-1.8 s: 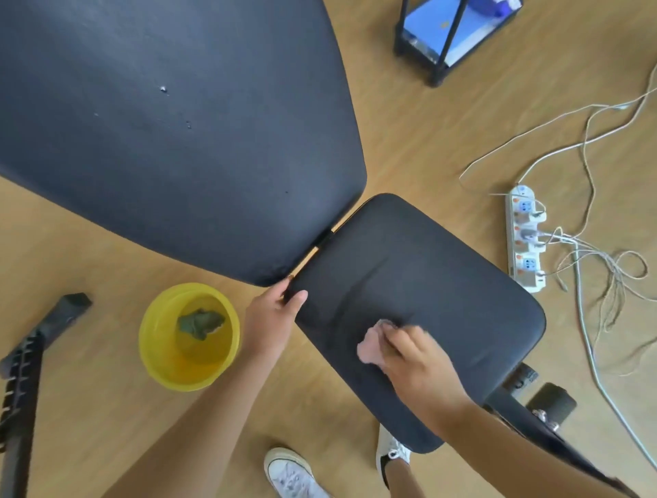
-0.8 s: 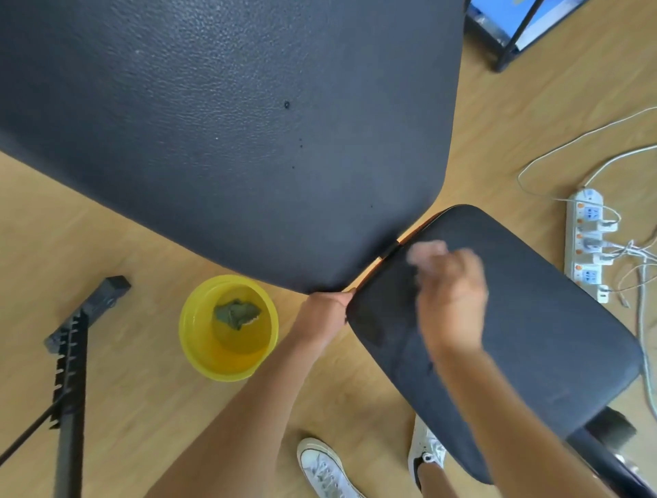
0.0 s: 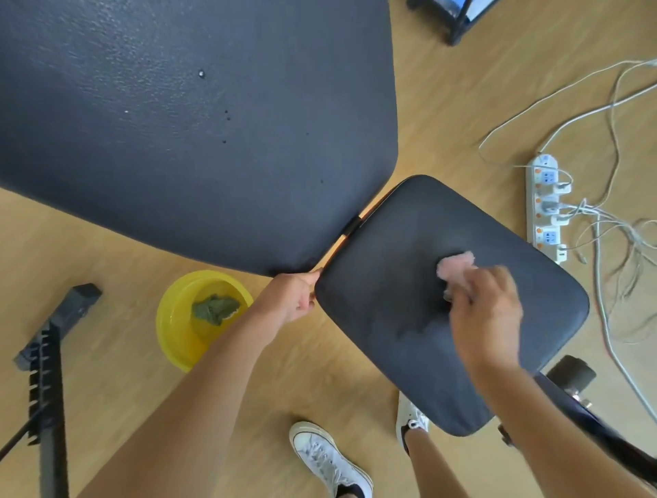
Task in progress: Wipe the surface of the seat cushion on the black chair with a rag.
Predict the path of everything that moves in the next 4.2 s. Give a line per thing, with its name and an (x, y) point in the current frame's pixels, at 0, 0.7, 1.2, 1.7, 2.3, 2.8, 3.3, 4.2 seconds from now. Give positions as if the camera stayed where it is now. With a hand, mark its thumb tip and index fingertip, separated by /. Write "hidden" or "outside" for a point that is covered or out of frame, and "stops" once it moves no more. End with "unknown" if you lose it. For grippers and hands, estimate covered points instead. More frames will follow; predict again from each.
pink rag: (456, 270) (502, 255) (450, 327) (343, 285) (411, 263) (322, 265) (496, 214) (547, 249)
left hand: (314, 294)/(318, 288) (339, 280)/(317, 289) (339, 278)/(317, 271) (338, 280)/(326, 274) (317, 265)/(320, 268) (305, 265)/(325, 266) (350, 276)/(320, 268) (350, 282)/(333, 289)
right hand: (473, 289)/(461, 285) (506, 276)/(502, 269) (471, 339)/(455, 330) (375, 284)/(355, 281) (428, 277)/(411, 267) (354, 288)/(332, 277) (488, 207)/(519, 231) (532, 252)/(561, 267)

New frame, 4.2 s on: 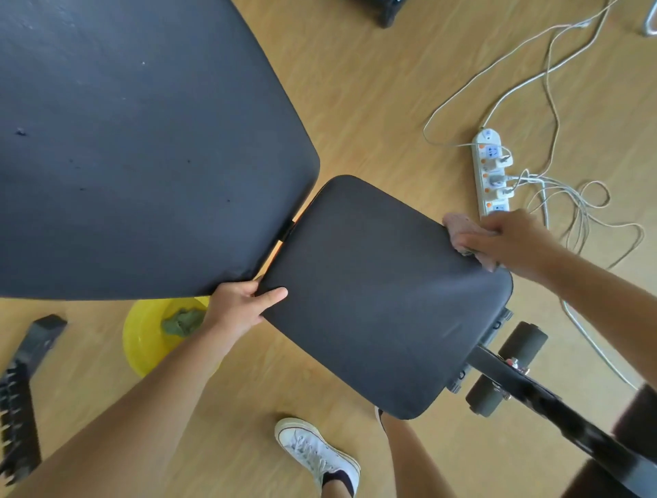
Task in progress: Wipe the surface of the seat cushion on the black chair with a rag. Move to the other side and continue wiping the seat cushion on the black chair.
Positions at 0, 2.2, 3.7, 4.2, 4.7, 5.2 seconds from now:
pink rag: (464, 234) (283, 344) outside outside outside outside
left hand: (287, 289)/(274, 297) (267, 280)/(268, 275) outside outside outside outside
right hand: (454, 238)/(480, 250) (293, 334)/(278, 353) outside outside outside outside

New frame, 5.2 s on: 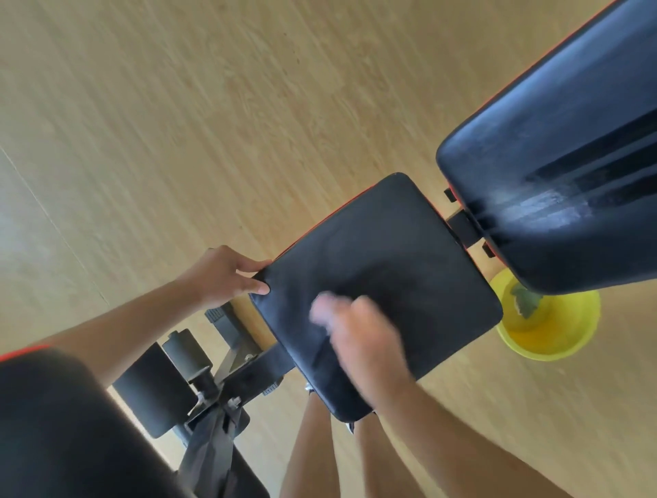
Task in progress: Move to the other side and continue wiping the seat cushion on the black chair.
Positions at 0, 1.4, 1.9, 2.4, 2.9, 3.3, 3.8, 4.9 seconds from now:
pink rag: (327, 309) (358, 190) (443, 219) (465, 244) (416, 394) (373, 417) (263, 321) (408, 398)
left hand: (269, 286)/(276, 261) (272, 292)/(278, 269) (273, 290)/(280, 264) (270, 294)/(283, 270) (273, 291)/(282, 270) (275, 290)/(284, 268) (274, 291)/(287, 269) (274, 289)/(289, 273)
right hand: (341, 316)/(345, 316) (360, 192)/(357, 198) (438, 226)/(460, 243) (464, 252)/(479, 271) (411, 378)/(417, 415) (367, 409)/(359, 441) (259, 312)/(256, 313) (387, 380)/(395, 420)

